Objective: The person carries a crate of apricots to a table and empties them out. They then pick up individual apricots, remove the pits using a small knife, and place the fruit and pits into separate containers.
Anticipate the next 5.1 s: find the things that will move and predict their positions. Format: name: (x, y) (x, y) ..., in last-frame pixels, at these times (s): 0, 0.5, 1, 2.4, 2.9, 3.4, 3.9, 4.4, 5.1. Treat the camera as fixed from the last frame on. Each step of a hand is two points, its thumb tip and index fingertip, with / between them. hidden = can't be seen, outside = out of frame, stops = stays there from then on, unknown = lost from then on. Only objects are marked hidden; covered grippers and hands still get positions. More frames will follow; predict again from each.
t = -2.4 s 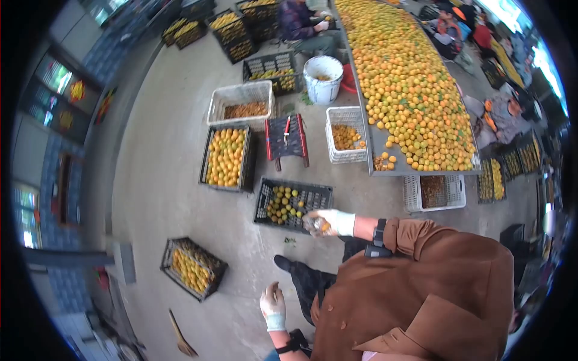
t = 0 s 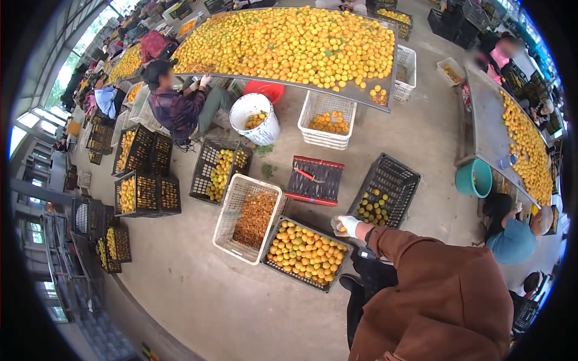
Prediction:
black plastic apricot crate: (307, 254) (307, 254) (307, 254) (309, 253) (324, 252) (328, 251) (340, 277) (422, 299) (503, 171)

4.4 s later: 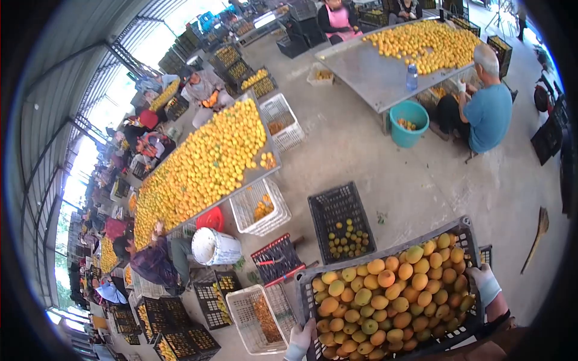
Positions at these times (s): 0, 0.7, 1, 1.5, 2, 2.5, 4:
black plastic apricot crate: (390, 296) (364, 121) (325, 87) (271, 70) (254, 71) (241, 92) (219, 103)
left hand: (311, 320)/(314, 329) (301, 163)/(309, 169) (278, 116)/(287, 118) (248, 93)/(254, 92) (252, 86)/(261, 82) (243, 101)/(249, 98) (242, 101)/(243, 105)
right hand: (468, 269)/(472, 272) (411, 81)/(416, 85) (359, 56)/(359, 59) (283, 44)/(288, 46) (248, 56)/(252, 57) (233, 79)/(236, 79) (205, 92)/(206, 93)

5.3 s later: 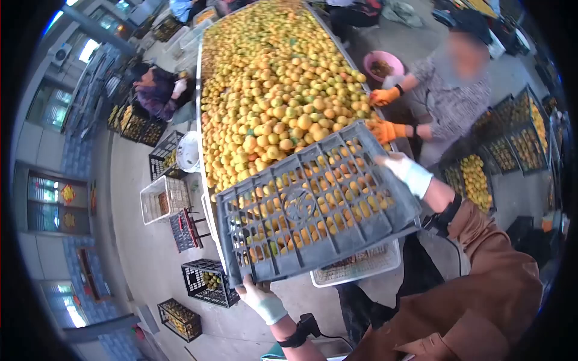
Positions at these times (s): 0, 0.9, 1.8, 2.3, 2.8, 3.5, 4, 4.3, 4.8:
black plastic apricot crate: (313, 202) (294, 191) (270, 127) (404, 205) (505, 316) hidden hidden hidden hidden
left hand: (244, 275)/(239, 271) (226, 221)/(229, 221) (176, 171)/(185, 174) (265, 287)/(263, 275) (374, 241)/(371, 227) (551, 203)/(538, 212) unknown
right hand: (377, 161)/(375, 160) (358, 135)/(367, 135) (359, 54)/(362, 54) (491, 198)/(493, 184) unknown

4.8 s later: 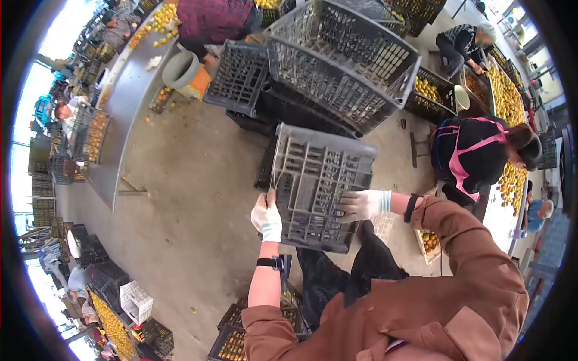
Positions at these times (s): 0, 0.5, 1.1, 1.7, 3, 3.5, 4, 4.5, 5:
black plastic apricot crate: (321, 188) (309, 173) (304, 185) (330, 167) hidden hidden hidden hidden hidden
left hand: (272, 189)/(270, 200) (261, 166)/(256, 178) (297, 158)/(283, 156) (315, 149)/(325, 138) (468, 263)/(466, 260) (498, 303)/(496, 302) (507, 291)/(506, 289) (503, 319)/(502, 320) (491, 336)/(490, 336)
right hand: (356, 219)/(341, 219) (336, 210)/(322, 208) (296, 242)/(285, 226) (293, 221)/(296, 218) (446, 335)/(442, 333) (464, 335)/(461, 335) (480, 331)/(477, 330) (479, 336)/(477, 335) (471, 344)/(470, 343)

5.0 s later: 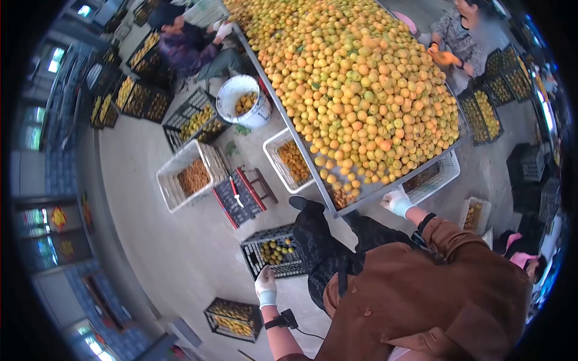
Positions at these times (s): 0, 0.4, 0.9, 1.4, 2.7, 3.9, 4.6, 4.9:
red-handled curved knife: (235, 190) (235, 190) (235, 190) (230, 183) hidden hidden (316, 167) (307, 163)
yellow-orange apricot: hidden hidden (323, 157) (342, 156) (336, 159) hidden hidden hidden
left hand: (272, 271)/(268, 267) (237, 225)/(238, 227) (235, 187)/(231, 186) (236, 184)/(229, 183) (205, 160)/(204, 160) (284, 123)/(288, 122) (319, 82)/(320, 80) (331, 99)/(329, 90)
right hand: (381, 204)/(385, 202) (328, 174)/(331, 172) (317, 168)/(318, 156) (337, 161)/(349, 155) (332, 169)/(331, 158) (277, 125)/(286, 130) (306, 166)/(313, 163) (298, 162)/(302, 161)

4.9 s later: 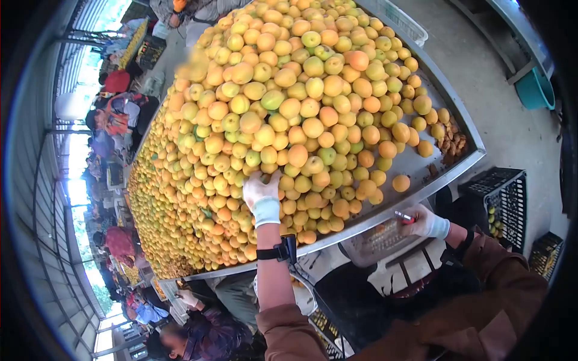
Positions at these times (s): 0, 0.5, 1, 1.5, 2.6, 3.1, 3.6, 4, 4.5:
red-handled curved knife: (403, 217) (445, 260) (459, 240) (443, 210) (474, 170) (487, 196) (529, 289) (538, 237) (497, 141)
yellow apricot: hidden hidden hidden hidden (317, 45) (448, 103) (527, 218) hidden hidden
green leaf: hidden hidden (254, 160) hidden hidden hidden (490, 200) stops
left hand: (278, 172)/(263, 174) (261, 179)/(256, 179) (270, 184)/(261, 176) (250, 168)/(250, 169) (329, 44)/(309, 45) (449, 115)/(445, 87) (527, 219)/(527, 203) (476, 162)/(480, 146) (443, 134)/(446, 117)
right hand: (401, 235)/(397, 227) (438, 274)/(437, 270) (451, 262)/(448, 258) (441, 231)/(437, 231) (475, 184)/(465, 176) (486, 216)/(478, 214) (523, 304)/(509, 296) (531, 246)/(530, 240) (493, 149)/(488, 147)

